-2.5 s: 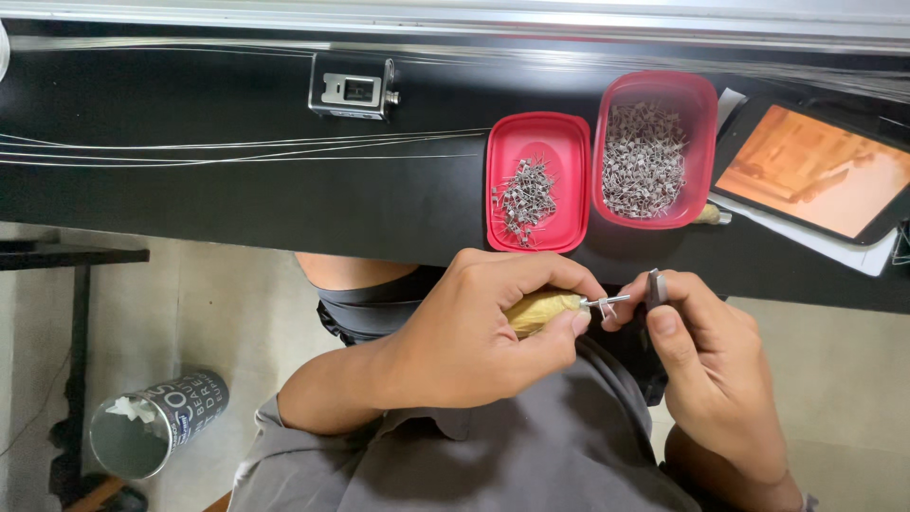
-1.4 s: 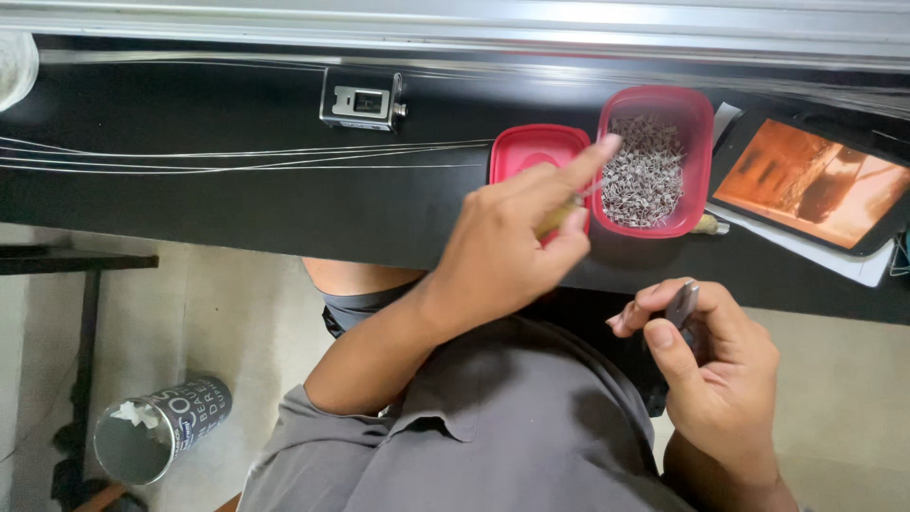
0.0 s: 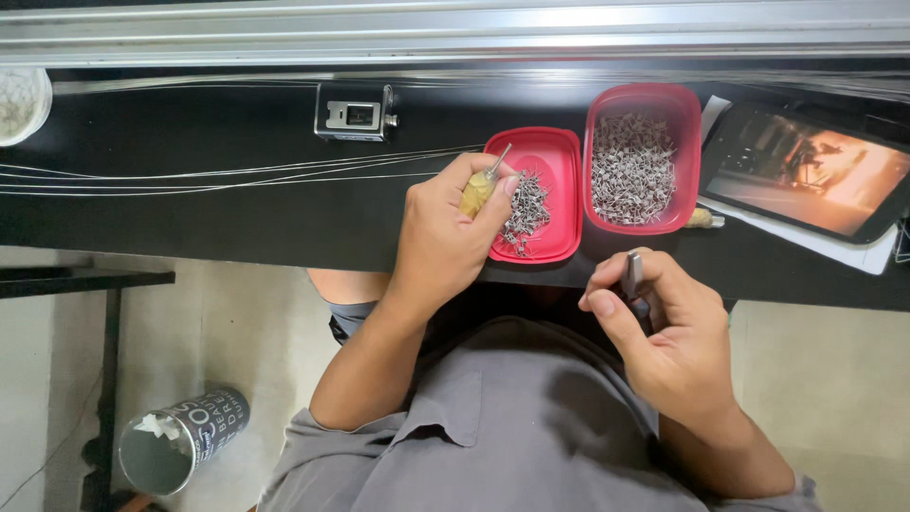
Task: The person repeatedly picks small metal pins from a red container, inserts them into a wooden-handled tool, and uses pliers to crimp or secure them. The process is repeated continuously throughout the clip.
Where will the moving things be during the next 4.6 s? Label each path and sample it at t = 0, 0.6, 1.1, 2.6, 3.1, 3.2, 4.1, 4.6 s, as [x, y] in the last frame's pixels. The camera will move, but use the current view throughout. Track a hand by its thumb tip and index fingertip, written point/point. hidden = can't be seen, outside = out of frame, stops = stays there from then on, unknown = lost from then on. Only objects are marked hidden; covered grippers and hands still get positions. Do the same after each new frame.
wooden-handled tool: [479, 189] [475, 204] [481, 230] [502, 267] [507, 285] [511, 287] [506, 302] [515, 299]
metal pliers: [633, 282] [625, 291] [622, 234] [626, 226] [574, 274] [572, 273] [569, 293] [576, 291]
small metal pin: hidden hidden [539, 219] [560, 240] [558, 258] [559, 259] [557, 280] [565, 279]
left hand: [509, 181]/[510, 185] [498, 190]/[496, 194] [522, 219]/[526, 226] [527, 264]/[545, 234] [529, 273]/[540, 248] [522, 273]/[536, 245] [531, 294]/[546, 276] [542, 294]/[550, 272]
right hand: [598, 293]/[601, 287] [591, 300]/[595, 294] [573, 239]/[574, 220] [567, 241]/[573, 218] [582, 293]/[563, 274] [584, 290]/[571, 284] [579, 312]/[569, 301] [586, 307]/[573, 306]

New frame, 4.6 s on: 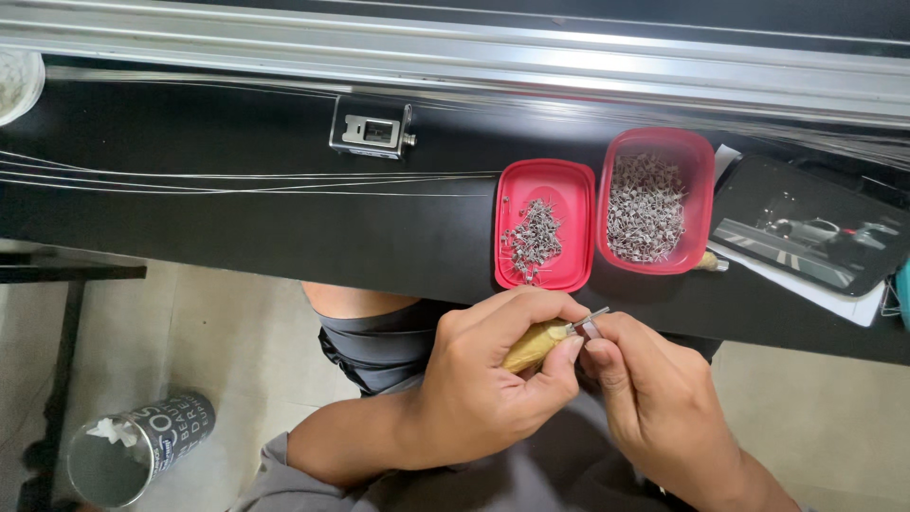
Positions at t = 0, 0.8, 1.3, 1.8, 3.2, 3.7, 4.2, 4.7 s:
wooden-handled tool: [540, 341] [535, 321] [547, 323] [553, 334] [511, 224] [527, 292] [541, 333] [540, 334]
metal pliers: [591, 331] [642, 318] [703, 337] [689, 329] [689, 346] [656, 293] [670, 318] [662, 319]
small metal pin: [586, 321] [585, 312] [602, 324] [609, 325] hidden [597, 291] [607, 307] [602, 314]
left hand: [568, 338]/[579, 317] [559, 326]/[576, 309] [583, 325]/[598, 325] [586, 341]/[603, 347] [504, 234]/[492, 237] [581, 288]/[584, 289] [576, 335]/[598, 302] [573, 336]/[593, 313]
right hand: [603, 349]/[586, 344] [638, 332]/[599, 332] [644, 329]/[658, 315] [631, 335]/[622, 324] [641, 342]/[635, 330] [604, 302]/[597, 282] [620, 308]/[615, 303] [611, 313]/[602, 311]

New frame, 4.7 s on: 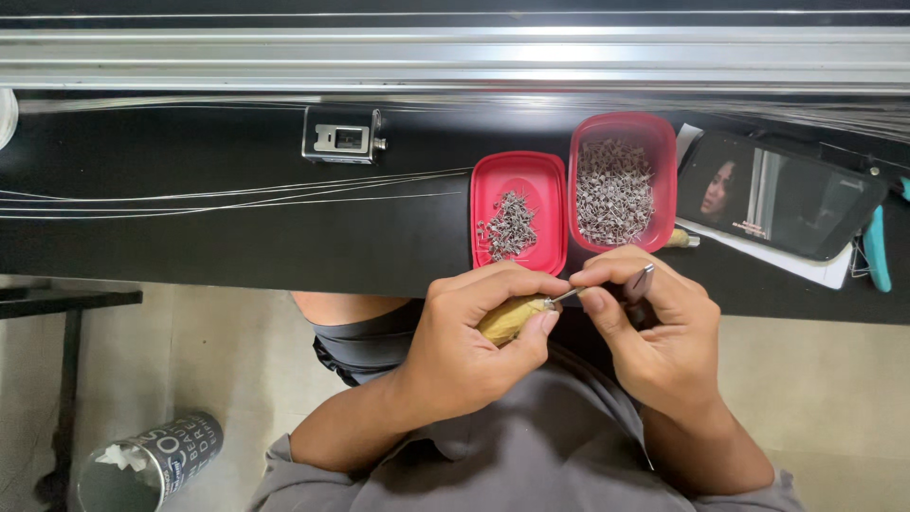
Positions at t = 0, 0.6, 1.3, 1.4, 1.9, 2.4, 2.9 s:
metal pliers: [637, 290] [577, 298] [571, 301] [573, 300] stops
left hand: [551, 313]/[567, 289] [541, 299]/[555, 280] [540, 301]/[551, 277] [539, 300]/[548, 274] [547, 303]/[552, 279] stops
right hand: [589, 289]/[580, 288] [584, 314]/[565, 292] [583, 321]/[568, 310] [588, 321]/[568, 304] [588, 314]/[572, 306] [586, 313]/[570, 312] [587, 310]/[565, 315]

